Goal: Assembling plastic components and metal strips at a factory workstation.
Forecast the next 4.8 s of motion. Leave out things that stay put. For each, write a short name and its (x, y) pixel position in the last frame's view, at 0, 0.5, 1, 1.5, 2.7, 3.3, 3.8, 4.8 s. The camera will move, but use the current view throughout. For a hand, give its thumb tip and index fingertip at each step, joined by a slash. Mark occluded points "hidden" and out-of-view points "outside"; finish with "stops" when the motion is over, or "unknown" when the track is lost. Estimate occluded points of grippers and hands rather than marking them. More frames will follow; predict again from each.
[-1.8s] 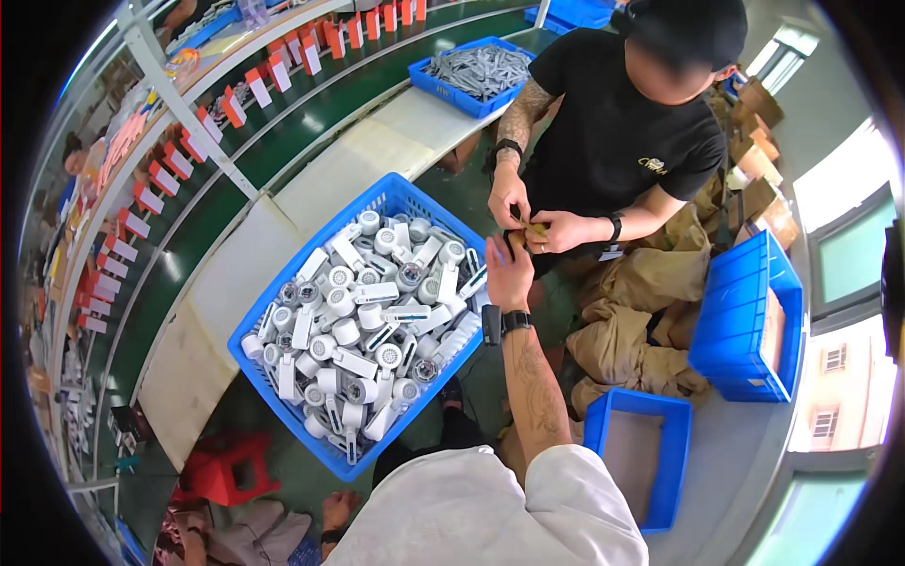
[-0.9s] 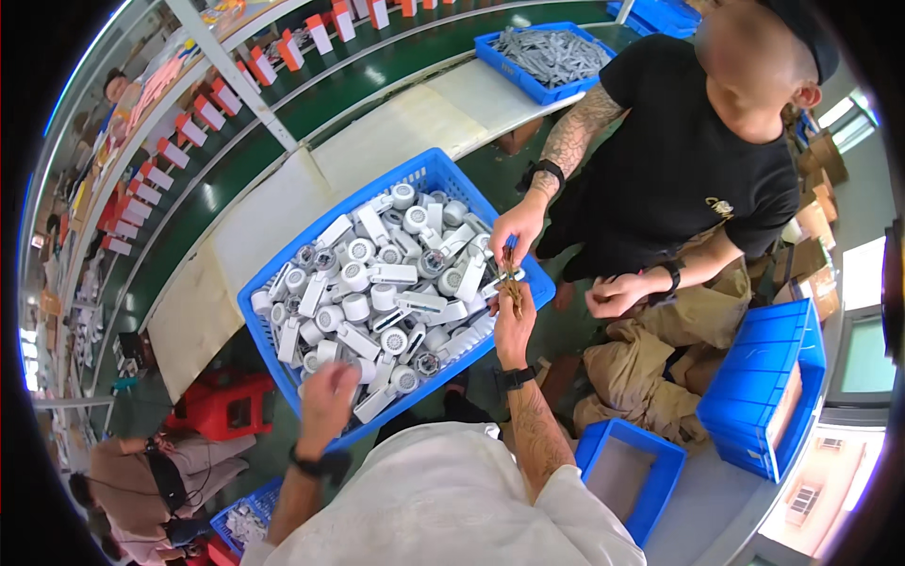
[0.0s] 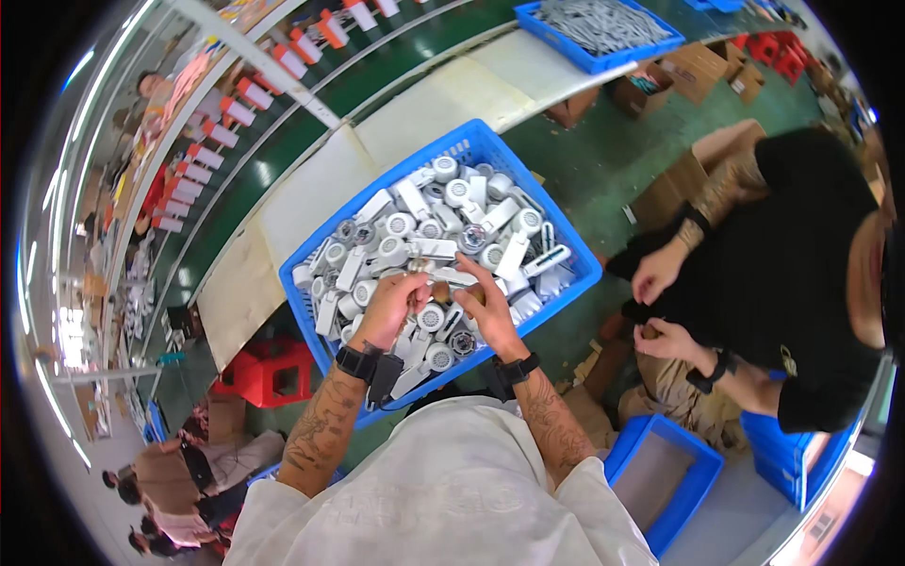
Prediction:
small yellow-green fruit: (440, 293) (443, 305) (446, 316) (412, 365) (141, 173) (240, 303) hidden hidden
left hand: (422, 273)/(420, 297) (429, 295)/(432, 306) (388, 314)/(402, 325) (364, 330)/(381, 337) (269, 410)/(278, 413) (250, 365)/(258, 367) (251, 377)/(257, 377) (274, 412)/(279, 410)
right hand: (457, 296)/(457, 267) (436, 287)/(436, 296) (439, 292)/(438, 302) (398, 354)/(398, 355) (135, 178)/(142, 174) (236, 297)/(242, 304) (315, 452)/(324, 453) (343, 484)/(347, 481)

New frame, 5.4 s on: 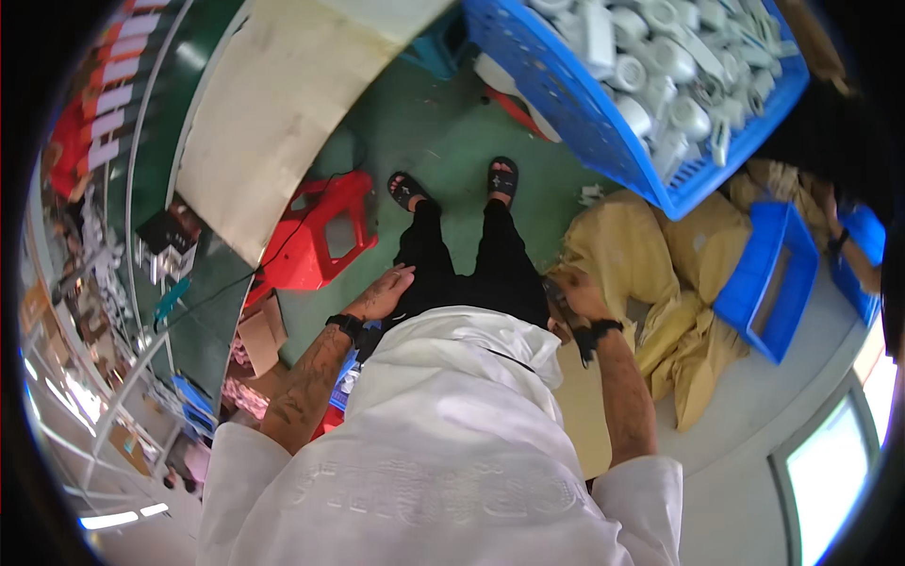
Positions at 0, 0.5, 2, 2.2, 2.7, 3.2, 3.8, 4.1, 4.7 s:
small yellow-green fruit: hidden (434, 259) (406, 218) (418, 185) (451, 108) hidden hidden hidden hidden
left hand: (410, 282)/(405, 267) (406, 303)/(395, 288) (342, 225)/(363, 224) (357, 235)/(364, 230) (390, 233)/(391, 223) (362, 255)/(369, 250) (367, 228)/(382, 230) (369, 252)/(380, 248) (377, 319)/(387, 306)
right hand: (558, 278)/(559, 270) (439, 271)/(437, 247) (396, 235)/(405, 207) (501, 218)/(508, 204) (433, 79)/(422, 88) unknown

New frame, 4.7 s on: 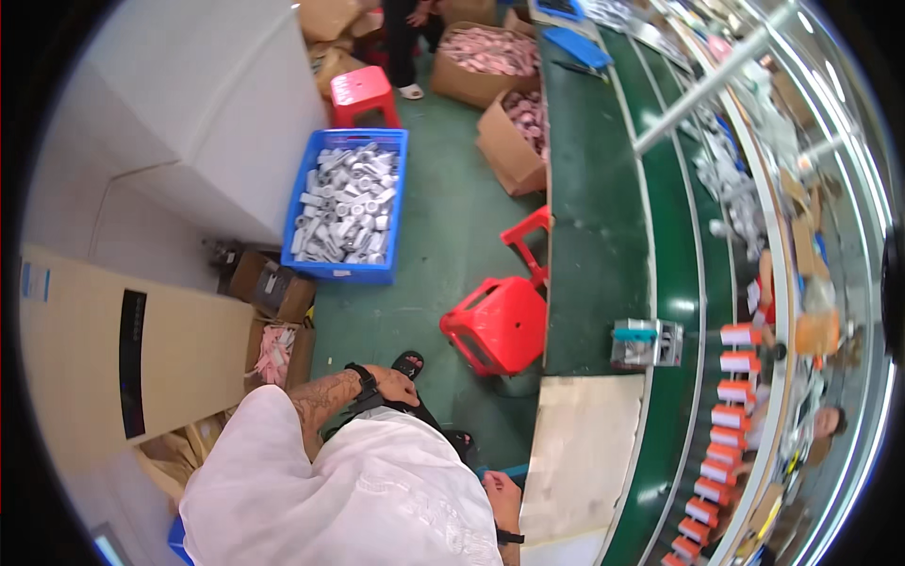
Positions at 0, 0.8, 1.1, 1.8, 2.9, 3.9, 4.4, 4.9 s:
left hand: (414, 405)/(410, 401) (410, 387)/(406, 378) (413, 391)/(415, 382) (374, 466)/(371, 452) (446, 427)/(449, 419) outside outside outside
right hand: (486, 476)/(487, 474) outside unknown

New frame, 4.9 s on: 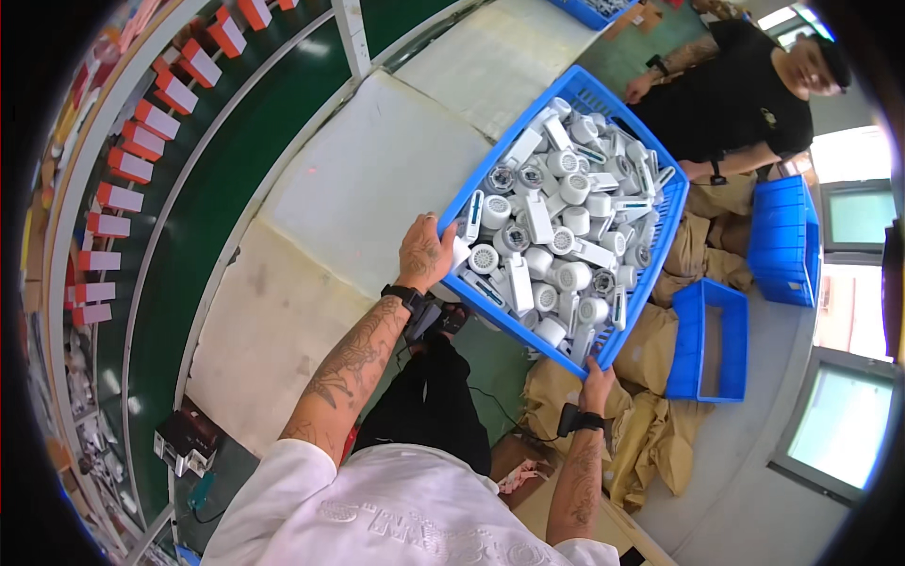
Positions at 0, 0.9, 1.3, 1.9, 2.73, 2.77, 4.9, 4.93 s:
blue crate of white plastic housings: (560, 224) (557, 221) (557, 220) (553, 223) (552, 222) (552, 222) (556, 192) (555, 192)
right hand: (590, 356)/(592, 348) (585, 358)/(588, 347) (584, 357)/(587, 349) (585, 358)/(587, 350) (587, 355)/(590, 348) (587, 353)/(590, 345) (596, 311)/(600, 305) (596, 311)/(600, 305)

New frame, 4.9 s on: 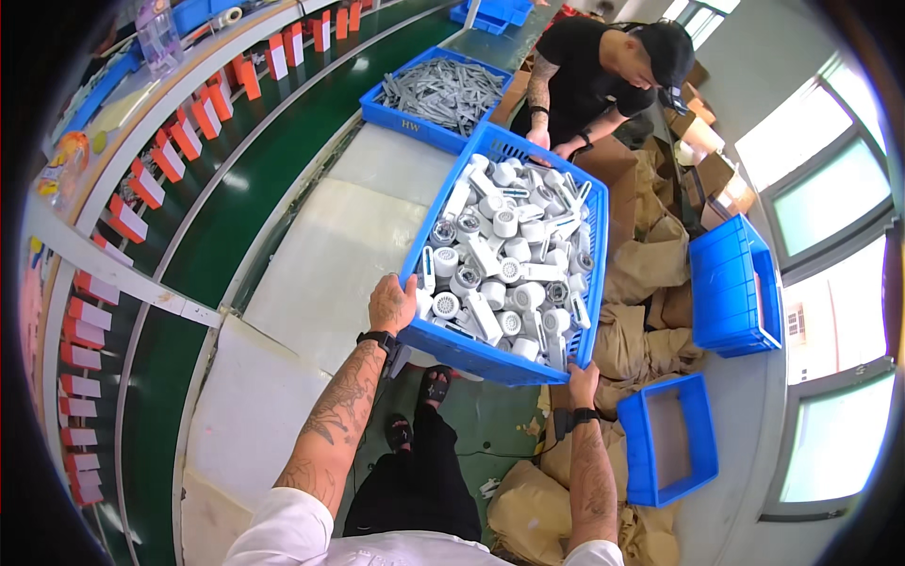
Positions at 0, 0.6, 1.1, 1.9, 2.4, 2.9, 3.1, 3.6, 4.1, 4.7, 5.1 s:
blue crate of white plastic housings: (509, 255) (503, 260) (510, 232) stops
left hand: (415, 277)/(399, 285) (405, 322)/(392, 315) (396, 473)/(405, 476) (395, 524)/(396, 529) (397, 510)/(400, 512) (466, 535)/(465, 540) (478, 538)/(475, 543) (478, 543)/(475, 547) (438, 537)/(441, 540) (445, 551)/(450, 551) (409, 512)/(407, 506)
right hand: (572, 364)/(574, 357) (567, 356)/(565, 363) (542, 324)/(539, 312) (524, 412)/(525, 413) (518, 440)/(521, 441) (580, 477)/(576, 477) (585, 475)/(575, 470) unknown

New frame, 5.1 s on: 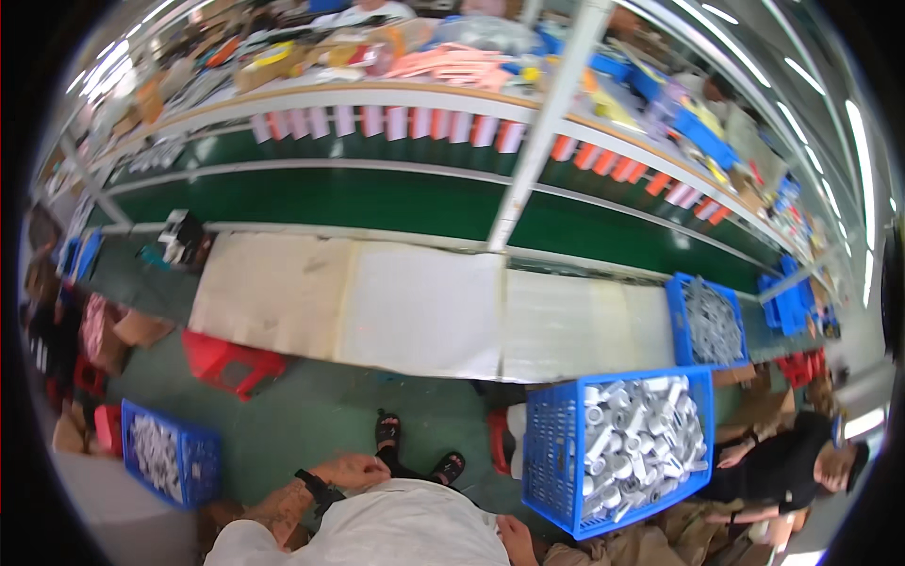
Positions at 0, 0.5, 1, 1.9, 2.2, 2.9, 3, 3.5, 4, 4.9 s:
blue tray of gray strips: (710, 323) (710, 323) (710, 323) (710, 323) (710, 323) (695, 307) (697, 314) (676, 296) (640, 297) (615, 306)
left hand: (382, 471)/(382, 468) (383, 448)/(378, 444) (360, 459)/(351, 465) (317, 393)/(316, 399) (399, 366)/(391, 368) (489, 370)/(495, 339) (489, 374)/(497, 343) (490, 373)/(499, 342) (487, 368)/(495, 343) (529, 333)/(530, 330)
right hand: (497, 520)/(494, 522) (489, 487)/(486, 491) (508, 482)/(510, 489) (464, 452)/(466, 456) (494, 445)/(491, 445) (668, 334)/(673, 332) (670, 340)/(673, 338) (642, 320)/(645, 312) (581, 334)/(586, 322) (541, 346)/(548, 334)

